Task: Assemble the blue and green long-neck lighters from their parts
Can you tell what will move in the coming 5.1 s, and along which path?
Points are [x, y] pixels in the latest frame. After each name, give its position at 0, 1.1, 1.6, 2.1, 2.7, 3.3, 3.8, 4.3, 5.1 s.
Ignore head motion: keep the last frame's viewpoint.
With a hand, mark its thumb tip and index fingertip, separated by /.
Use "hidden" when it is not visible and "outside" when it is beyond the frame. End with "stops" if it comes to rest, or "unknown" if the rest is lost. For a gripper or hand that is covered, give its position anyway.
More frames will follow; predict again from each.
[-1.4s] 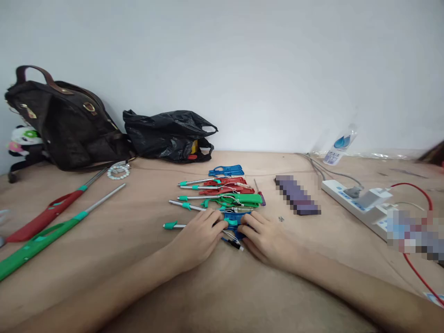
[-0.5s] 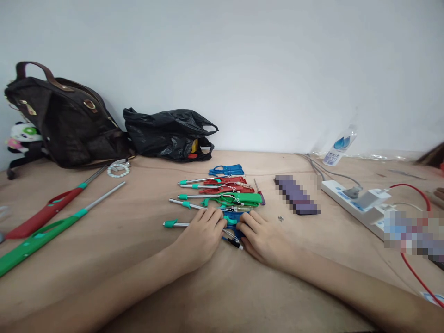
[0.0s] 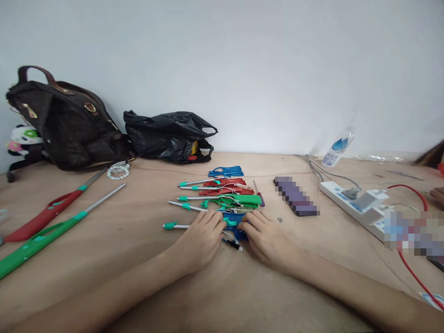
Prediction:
blue long-neck lighter body with metal neck: [229, 237] [227, 230] [226, 229] [225, 230] [226, 229] [227, 229] [229, 229] [228, 230] [235, 230]
teal plastic trigger: [231, 224] [231, 224] [231, 224] [231, 224] [231, 224] [228, 220] [228, 208] [230, 222] [232, 234]
left hand: [222, 233]/[224, 234] [221, 231]/[224, 230] [209, 226]/[211, 231] [212, 224]/[209, 233] [217, 220]/[217, 226] [224, 216]/[224, 221] [229, 209]/[236, 203] [234, 222]/[228, 219] [231, 227]/[231, 233]

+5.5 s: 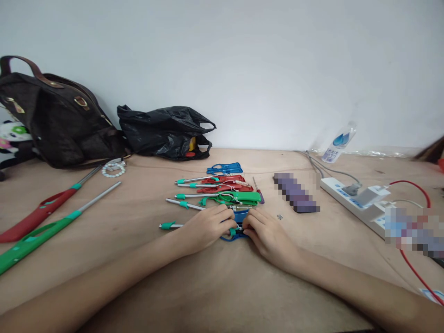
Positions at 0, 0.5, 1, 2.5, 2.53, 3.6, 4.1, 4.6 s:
blue long-neck lighter body with metal neck: [233, 228] [234, 229] [233, 229] [226, 229] [226, 229] [234, 229] [224, 225] [224, 227]
left hand: [234, 228]/[233, 230] [232, 228]/[237, 231] [233, 229]/[237, 231] [225, 218]/[231, 229] [225, 218]/[231, 230] [224, 240]/[230, 240] [210, 210]/[219, 217] [208, 210]/[212, 214]
right hand: [246, 227]/[245, 234] [246, 227]/[245, 234] [247, 226]/[245, 234] [246, 227]/[244, 234] [246, 227]/[245, 235] [244, 239]/[242, 244] [242, 236]/[244, 237] [252, 215]/[252, 216]

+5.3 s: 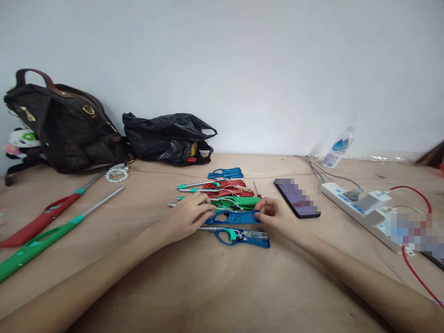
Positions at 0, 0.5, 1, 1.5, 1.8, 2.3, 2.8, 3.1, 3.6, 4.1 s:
blue lighter casing half: [237, 217] [238, 205] [241, 209] [241, 228] [240, 231] [241, 234] [241, 234] [242, 235] [242, 235] [240, 239]
left hand: [211, 211]/[218, 212] [216, 206]/[217, 214] [216, 208]/[219, 207] [218, 222]/[223, 217] [218, 227]/[226, 221] [218, 230]/[225, 226] [217, 230]/[221, 229] [218, 229]/[218, 231] [220, 227]/[216, 232] [221, 233]/[228, 234]
right hand: [254, 214]/[257, 212] [261, 206]/[260, 200] [259, 213]/[259, 228] [255, 238]/[249, 229] [255, 240]/[250, 230] [256, 242]/[251, 232] [255, 244]/[252, 234] [254, 244]/[250, 235] [253, 246]/[252, 235] [244, 248]/[244, 244]

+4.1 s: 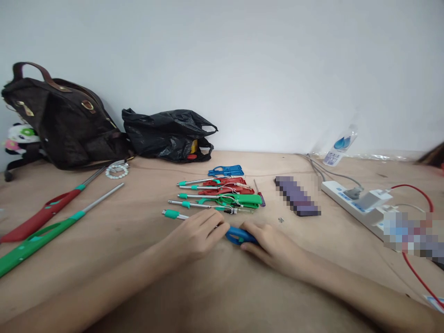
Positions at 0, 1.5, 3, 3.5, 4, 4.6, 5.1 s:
blue long-neck lighter body with metal neck: [232, 233] [235, 212] [222, 222] [225, 222] [215, 224] [213, 233] [212, 234]
blue lighter casing half: [240, 236] [245, 216] [240, 227] [248, 224] [238, 225] [240, 231] [240, 231]
tiny metal screw: hidden hidden hidden hidden [281, 217] [251, 222] [244, 227]
left hand: [221, 229]/[228, 231] [202, 208]/[199, 203] [212, 222]/[206, 221] [227, 248]/[247, 236] [227, 243]/[241, 237] [224, 236]/[240, 241] [225, 236]/[237, 242]
right hand: [244, 245]/[243, 241] [254, 221]/[259, 222] [263, 206]/[259, 206] [286, 213]/[282, 219] [289, 212]/[285, 219] [256, 221]/[255, 225] [248, 226]/[247, 233]

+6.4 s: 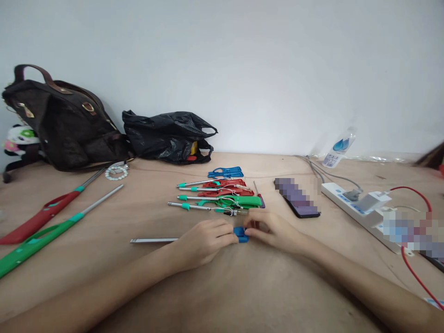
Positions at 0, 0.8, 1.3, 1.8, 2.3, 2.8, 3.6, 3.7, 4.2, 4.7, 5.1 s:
small purple-handled screwdriver: [259, 195] [259, 195] [259, 195] [259, 195] [259, 195] [259, 195] [259, 195] [259, 195] [259, 195] [259, 194] [266, 187]
left hand: [226, 239]/[237, 245] [226, 240]/[237, 247] [226, 240]/[238, 247] [224, 240]/[237, 249] [225, 245]/[234, 254] [224, 235]/[234, 241] stops
right hand: [245, 230]/[246, 233] [243, 222]/[234, 222] [243, 223]/[231, 221] [243, 225]/[229, 225] [243, 227]/[241, 236] [241, 223]/[243, 229] [243, 225]/[244, 229] [244, 225]/[244, 230] [238, 225]/[239, 228] [264, 198]/[259, 197] [277, 187]/[272, 185]

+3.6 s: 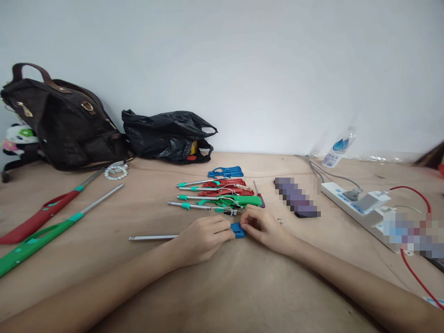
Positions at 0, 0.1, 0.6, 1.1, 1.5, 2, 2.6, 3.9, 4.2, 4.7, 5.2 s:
small purple-handled screwdriver: [259, 194] [259, 194] [259, 194] [259, 194] [267, 187] [261, 201] [260, 205] [245, 208] stops
right hand: [243, 224]/[244, 229] [244, 224]/[244, 230] [238, 225]/[239, 227] [264, 198]/[259, 197] [277, 187]/[272, 184] [275, 191]/[270, 190] [273, 195]/[267, 193] [242, 211]/[242, 211] [238, 208]/[240, 209] [238, 212]/[247, 209] [244, 214]/[237, 217]

